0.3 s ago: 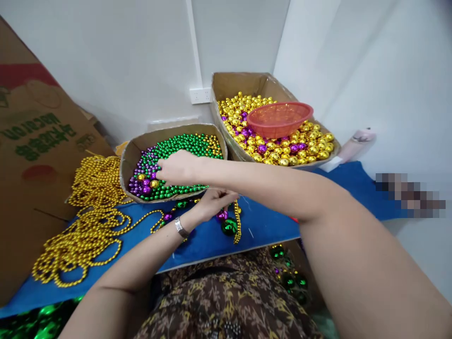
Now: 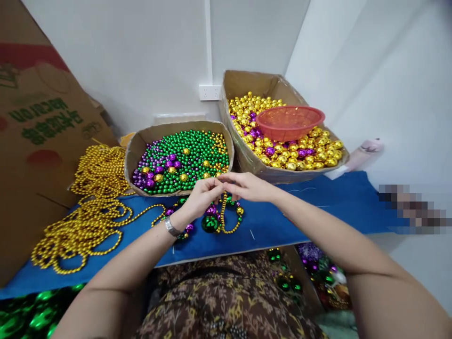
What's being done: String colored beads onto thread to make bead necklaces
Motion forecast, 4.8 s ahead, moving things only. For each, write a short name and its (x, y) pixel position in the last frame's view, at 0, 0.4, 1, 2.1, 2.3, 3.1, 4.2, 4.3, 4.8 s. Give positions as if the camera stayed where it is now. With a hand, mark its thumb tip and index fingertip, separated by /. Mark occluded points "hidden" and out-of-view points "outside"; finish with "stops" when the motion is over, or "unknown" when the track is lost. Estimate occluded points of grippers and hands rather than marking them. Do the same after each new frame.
gold, green and purple bead necklace: (212, 218) (213, 215) (215, 211) (214, 214) (213, 214) (220, 206) (210, 205) (211, 200) (212, 181)
left hand: (228, 185)/(222, 195) (223, 188)/(225, 182) (219, 192)/(226, 171) (218, 191)/(224, 173) (215, 192)/(219, 187) (196, 176)/(200, 190) (193, 143)/(192, 162) (189, 144)/(188, 163) (144, 109)/(150, 144)
right hand: (223, 183)/(219, 183) (231, 200)/(231, 205) (223, 193)/(222, 204) (222, 196)/(221, 203) (225, 193)/(227, 201) (239, 170)/(238, 179) (232, 177)/(227, 184) (239, 168)/(235, 176) (253, 107)/(258, 125)

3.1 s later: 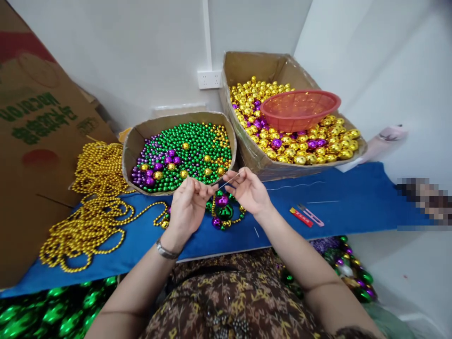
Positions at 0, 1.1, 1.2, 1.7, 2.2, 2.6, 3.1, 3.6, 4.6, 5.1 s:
gold, green and purple bead necklace: (221, 209) (209, 212) (210, 207) (207, 192) (213, 213) (212, 216) (209, 216) (209, 217) (219, 208) (212, 176)
left hand: (194, 177)/(198, 192) (187, 140)/(187, 162) (181, 142)/(182, 164) (110, 101)/(122, 148) (185, 142)/(193, 164) (165, 167)/(171, 178) (211, 195)/(215, 177) (194, 190)/(202, 198) (210, 139)/(217, 156) (197, 2)/(225, 29)
right hand: (242, 167)/(241, 177) (233, 178)/(228, 186) (241, 168)/(237, 177) (259, 92)/(265, 116) (225, 176)/(225, 176) (218, 181)/(222, 184) (214, 189)/(218, 191) (214, 191)/(214, 195) (234, 174)/(234, 175) (247, 75)/(264, 101)

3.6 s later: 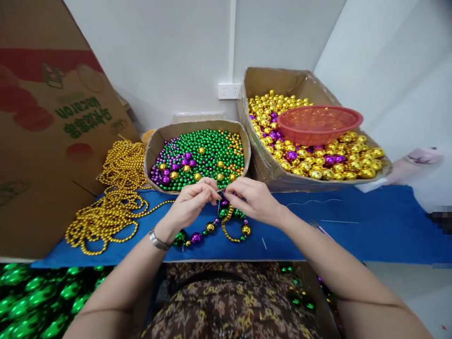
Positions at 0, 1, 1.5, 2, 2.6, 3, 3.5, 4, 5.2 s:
gold, green and purple bead necklace: (222, 218) (233, 210) (231, 178) (235, 161) (239, 223) (234, 224) (237, 219) (239, 221) (235, 216)
left hand: (212, 190)/(217, 199) (232, 145)/(237, 161) (241, 36)/(264, 59) (184, 11)/(243, 36) (268, 155)/(261, 172) (263, 152)/(263, 169) (246, 148)/(248, 162) (253, 164)/(255, 176) (249, 183)/(242, 193)
right hand: (229, 193)/(228, 198) (250, 179)/(249, 180) (275, 93)/(287, 115) (270, 73)/(332, 92) (257, 176)/(273, 178) (263, 178)/(271, 183) (260, 184)/(262, 184) (257, 185)/(265, 188) (247, 191)/(237, 177)

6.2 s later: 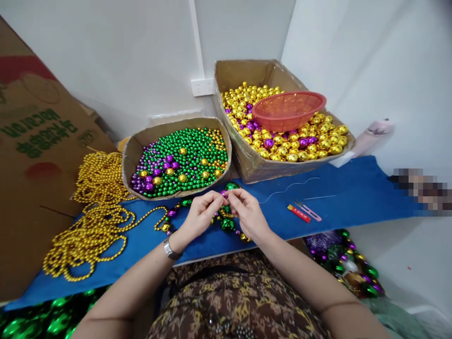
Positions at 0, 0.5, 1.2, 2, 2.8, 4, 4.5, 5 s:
gold, green and purple bead necklace: (223, 213) (221, 215) (210, 210) (207, 213) (208, 216) (208, 211) (211, 211) (216, 213)
left hand: (223, 198)/(227, 206) (209, 200)/(213, 207) (199, 198)/(202, 195) (203, 202)/(194, 182) (198, 211)/(206, 211) (181, 204)/(185, 217) (189, 203)/(194, 218) (212, 202)/(219, 202)
right hand: (227, 195)/(224, 195) (228, 188)/(229, 193) (213, 208)/(212, 211) (209, 202)/(207, 206) (207, 204)/(214, 212) (229, 175)/(230, 185) (232, 185)/(237, 196) (209, 189)/(208, 194)

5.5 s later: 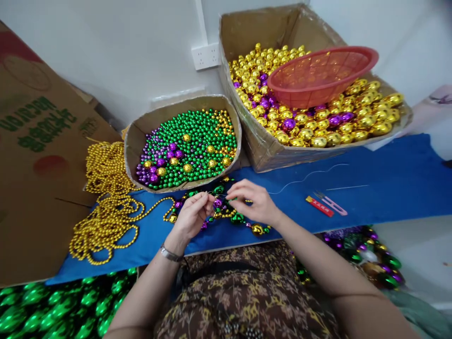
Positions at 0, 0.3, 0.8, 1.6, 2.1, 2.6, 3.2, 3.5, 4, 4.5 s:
gold, green and purple bead necklace: (222, 207) (219, 209) (216, 209) (218, 211) (218, 208) (221, 209) (226, 208) (227, 213) (241, 213) (243, 215)
left hand: (210, 194)/(214, 200) (209, 196)/(214, 202) (208, 195)/(213, 198) (210, 197)/(215, 199) (201, 202)/(201, 211) (208, 203)/(207, 211) (226, 202)/(229, 206) (219, 193)/(225, 184) (237, 203)/(233, 176) (235, 211)/(240, 201)
right hand: (231, 201)/(226, 198) (218, 200)/(212, 197) (220, 208)/(217, 206) (222, 202)/(223, 205) (242, 180)/(242, 185) (237, 176)/(243, 183) (224, 206)/(224, 209) (226, 192)/(227, 203) (245, 156)/(241, 174) (265, 175)/(264, 180)

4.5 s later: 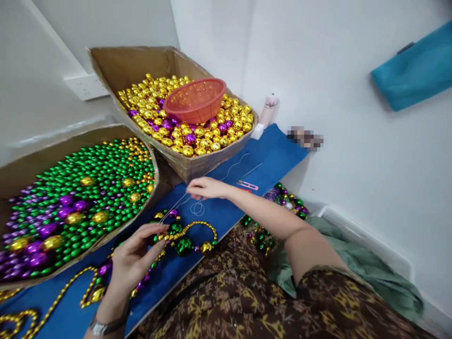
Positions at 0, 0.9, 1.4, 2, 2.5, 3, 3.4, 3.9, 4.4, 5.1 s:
gold, green and purple bead necklace: (175, 240) (169, 252) (167, 252) (168, 253) (151, 247) (130, 252) (170, 248) (176, 250) (165, 253) (160, 256)
pink thread snips: (248, 185) (203, 208) (172, 232) (173, 232) (210, 195) (220, 207) (225, 207) stops
red lighter: (243, 189) (243, 189) (243, 189) (243, 189) (243, 189) (243, 189) (243, 189) (234, 192) (178, 209) (169, 209)
left hand: (164, 241)/(164, 228) (170, 240)/(166, 214) (170, 240)/(165, 216) (174, 241)/(171, 215) (123, 230)/(93, 203) (91, 228)/(43, 203) (171, 224)/(159, 198) (176, 225)/(163, 200) (170, 228)/(152, 203) (168, 225)/(141, 201)
right hand: (186, 190)/(189, 194) (203, 206)/(198, 207) (175, 229)/(178, 232) (177, 231)/(182, 234) (210, 196)/(209, 195) (219, 209)/(220, 201) (246, 183)/(246, 182) (233, 194)/(233, 192) (171, 214)/(185, 215) (162, 206)/(178, 211)

